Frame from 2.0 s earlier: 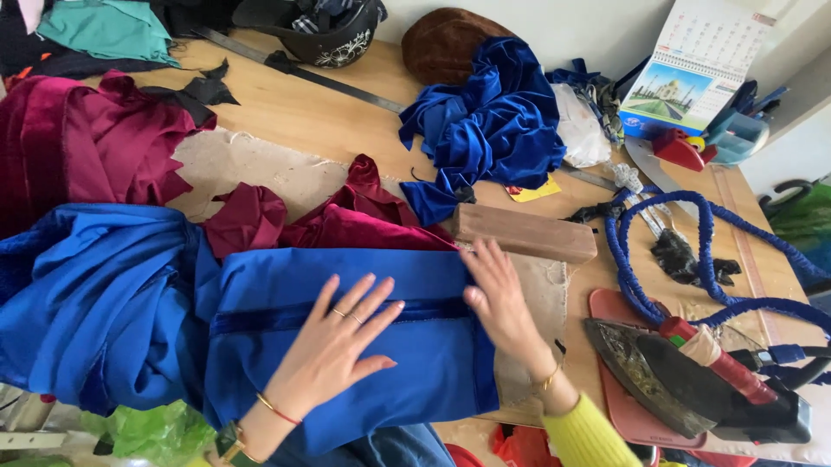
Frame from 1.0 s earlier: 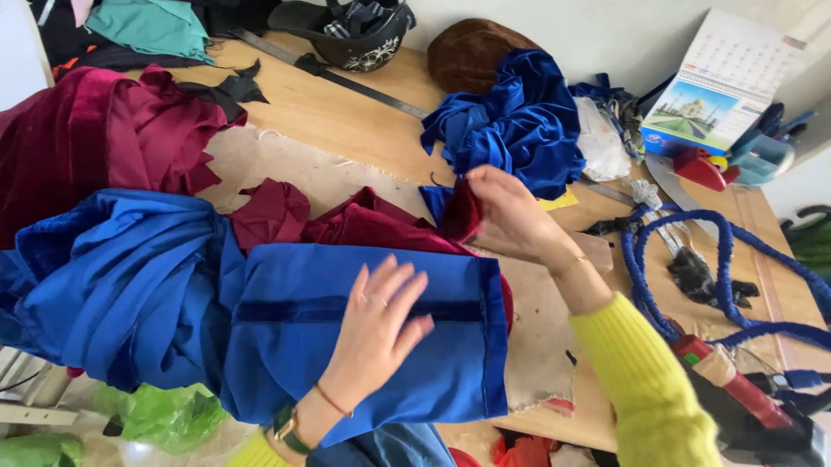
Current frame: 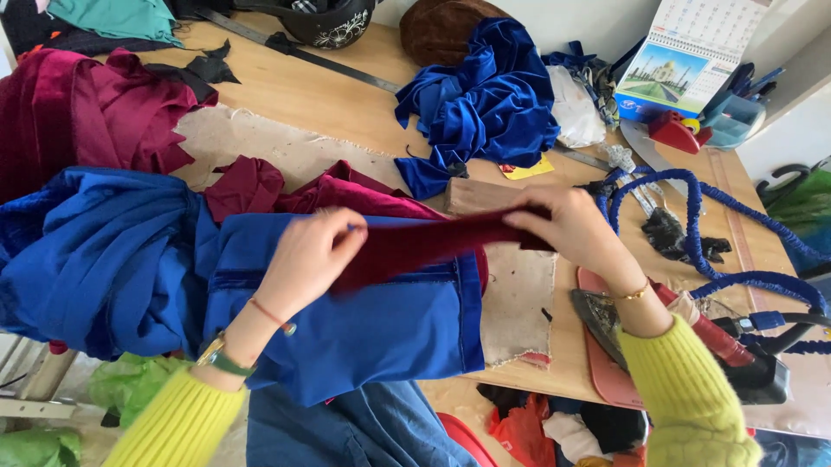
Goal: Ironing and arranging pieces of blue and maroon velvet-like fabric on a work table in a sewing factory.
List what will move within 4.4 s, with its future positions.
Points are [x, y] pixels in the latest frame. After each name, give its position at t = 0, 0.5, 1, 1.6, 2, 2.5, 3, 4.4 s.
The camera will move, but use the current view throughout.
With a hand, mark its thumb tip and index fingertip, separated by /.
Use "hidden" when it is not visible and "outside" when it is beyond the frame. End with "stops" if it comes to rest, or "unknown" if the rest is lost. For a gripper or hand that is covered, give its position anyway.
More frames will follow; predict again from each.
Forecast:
maroon fabric strip: [428, 244] [416, 277] [415, 280] [445, 345] [438, 278] [435, 276] [385, 277] [385, 277]
steam iron with red handle: [714, 357] [714, 357] [714, 357] [714, 357] [714, 357] [714, 357] [714, 357] [457, 293]
left hand: [362, 236]/[368, 231] [388, 313]/[381, 298] [360, 251]/[354, 237] [377, 336]/[379, 304] [374, 257]/[365, 227] [437, 324]/[429, 269] [388, 325]/[372, 269] [306, 303]/[288, 262]
right hand: [507, 222]/[503, 211] [501, 297]/[498, 268] [474, 274]/[484, 262] [532, 315]/[534, 311] [504, 255]/[505, 244] [452, 317]/[445, 266] [647, 323]/[683, 280] [452, 289]/[488, 253]

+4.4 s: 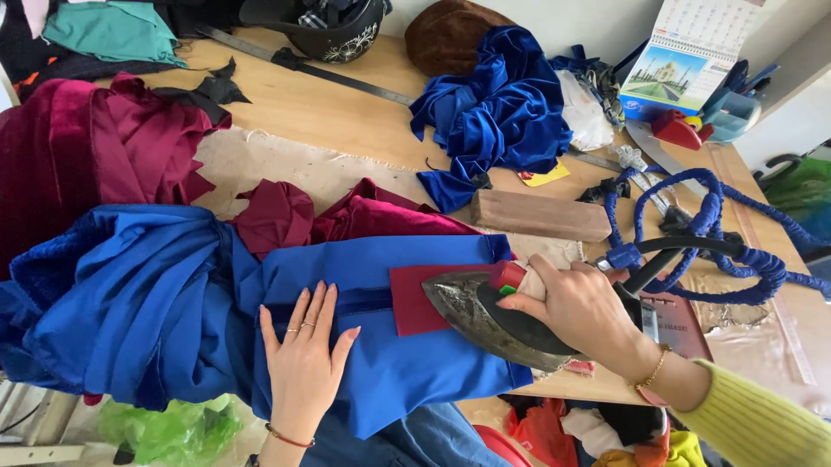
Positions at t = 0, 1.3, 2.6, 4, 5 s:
blue velvet garment with seam: [266, 305] [266, 305] [266, 305] [335, 326] [336, 322]
maroon fabric strip: [418, 298] [418, 298] [437, 217] [378, 190] [378, 190]
steam iron with red handle: [526, 315] [541, 323] [717, 345] [726, 353] [726, 353]
left hand: [357, 331]/[334, 289] [385, 297]/[381, 274] [393, 132]/[352, 98] [525, 312]/[509, 304] [475, 284]/[466, 267]
right hand: [505, 306]/[536, 267] [515, 326]/[525, 278] [683, 299]/[702, 268] [517, 330]/[522, 337] [534, 286]/[530, 269]

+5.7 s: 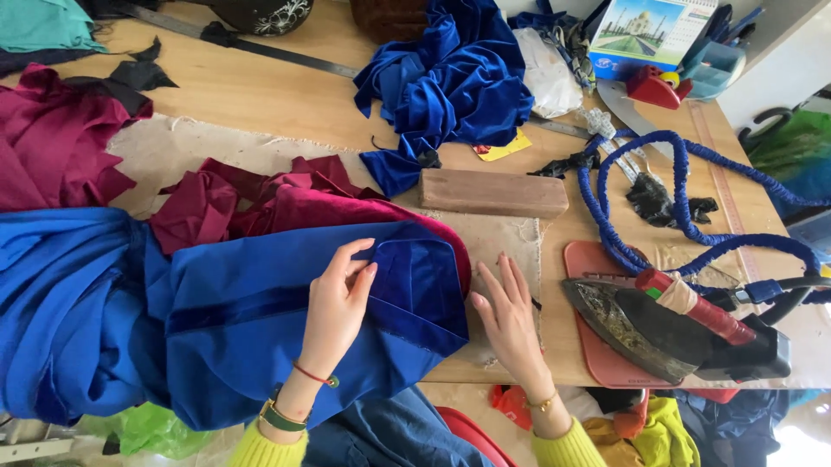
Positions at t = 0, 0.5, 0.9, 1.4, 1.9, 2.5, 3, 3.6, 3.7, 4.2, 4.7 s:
blue velvet garment with seam: [240, 322] [227, 325] [220, 336] [191, 325] [225, 302] [267, 283] [171, 353] [268, 332] [272, 328] stops
left hand: [373, 265]/[375, 241] [456, 329]/[468, 297] [239, 288]/[241, 272] [124, 295]/[109, 286] [211, 305]/[210, 267] [285, 259]/[284, 237] [122, 364]/[111, 350] [253, 245]/[234, 233] [260, 247]/[240, 242] [262, 243]/[244, 235] [299, 311]/[288, 258]
right hand: [474, 295]/[479, 265] [528, 303]/[521, 271] [386, 263]/[377, 240] [340, 202]/[333, 198] [580, 84]/[572, 86] [577, 103]/[574, 104] [634, 221]/[619, 248] [469, 218]/[476, 224] [466, 219]/[475, 228] [463, 220]/[474, 226] [422, 295]/[410, 250]

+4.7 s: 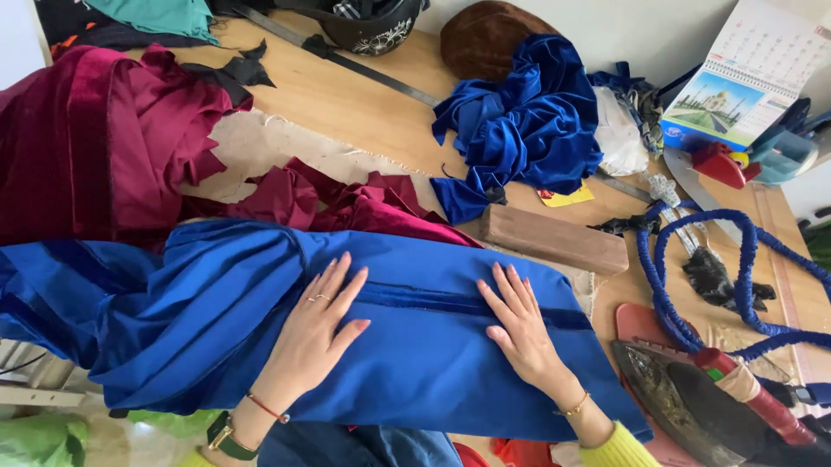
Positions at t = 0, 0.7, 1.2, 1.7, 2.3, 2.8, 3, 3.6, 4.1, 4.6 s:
blue velvet garment with seam: [351, 331] [313, 340] stops
maroon fabric strip: [390, 191] [390, 185] [473, 176] [607, 395] [523, 406] [468, 322] [445, 297] [421, 304] stops
steam iron with red handle: [717, 409] [717, 409] [717, 409] [717, 409] [717, 409] [717, 409] [717, 409] [717, 409] [710, 403] [710, 390]
left hand: [370, 321]/[366, 267] [416, 339]/[396, 292] [395, 323]/[378, 280] [543, 453]/[532, 400] [443, 448]/[447, 447] [367, 315]/[366, 318] [346, 279]/[343, 268] [359, 284]/[358, 260] [356, 329]/[324, 280] [294, 321]/[274, 286]
right hand: [487, 330]/[479, 282] [403, 187]/[413, 193] [524, 140]/[518, 156] [675, 379]/[682, 344] [644, 381]/[640, 368] [591, 322]/[609, 318] [555, 304]/[568, 294] [438, 340]/[443, 290] [662, 357]/[715, 342] [706, 343]/[717, 319]

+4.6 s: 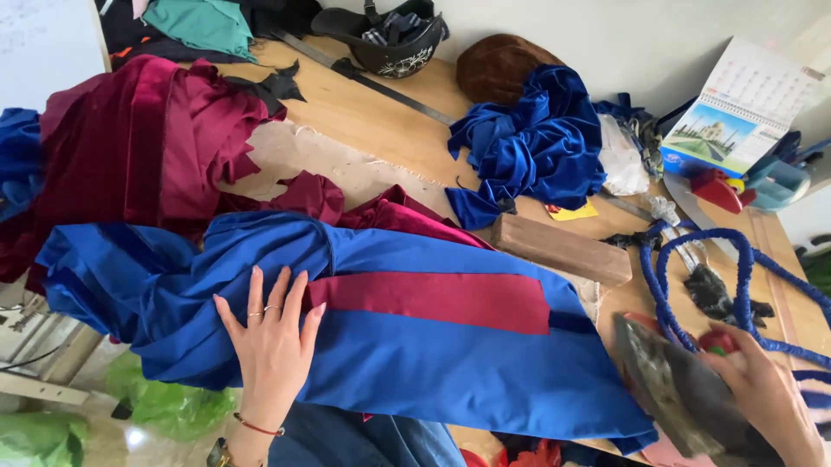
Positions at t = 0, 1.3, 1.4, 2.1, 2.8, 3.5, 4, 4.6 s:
maroon fabric strip: [435, 298] [391, 296] [388, 296] [351, 298] [351, 298] [463, 304] [452, 274] [354, 174]
steam iron with red handle: [708, 396] [513, 299] [510, 301] [472, 297] [754, 434] [723, 411] stops
left hand: [320, 309]/[304, 275] [297, 284]/[294, 284] [293, 285]/[292, 283] [289, 288]/[284, 279] [395, 302]/[390, 279] [399, 274]/[389, 280] [429, 246]/[428, 245] [353, 244]/[339, 236]
right hand: [703, 353]/[713, 332] [492, 307]/[529, 295] [488, 315]/[521, 294] [424, 294]/[462, 278] [741, 370]/[738, 381] [722, 362]/[737, 340] [569, 321]/[569, 296] [501, 268]/[500, 256]

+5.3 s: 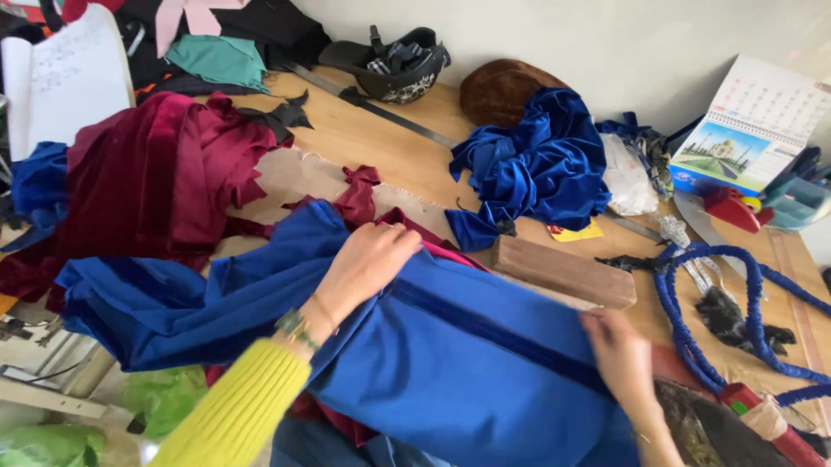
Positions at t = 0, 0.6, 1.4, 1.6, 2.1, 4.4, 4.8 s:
blue velvet garment with seam: [377, 331] [346, 319] stops
maroon fabric strip: [357, 195] [357, 195] [363, 182] [417, 196] [494, 453] [431, 397] [477, 377]
left hand: [419, 243]/[404, 252] [431, 341]/[413, 290] [424, 341]/[406, 294] [426, 341]/[410, 290] [491, 419]/[519, 439] [333, 419]/[330, 414] [383, 332]/[374, 335]
right hand: [586, 321]/[587, 318] [467, 257]/[465, 246] [384, 168]/[381, 170] [467, 175]/[456, 178] [520, 464]/[502, 434] [524, 373]/[516, 345] [558, 386]/[549, 365]

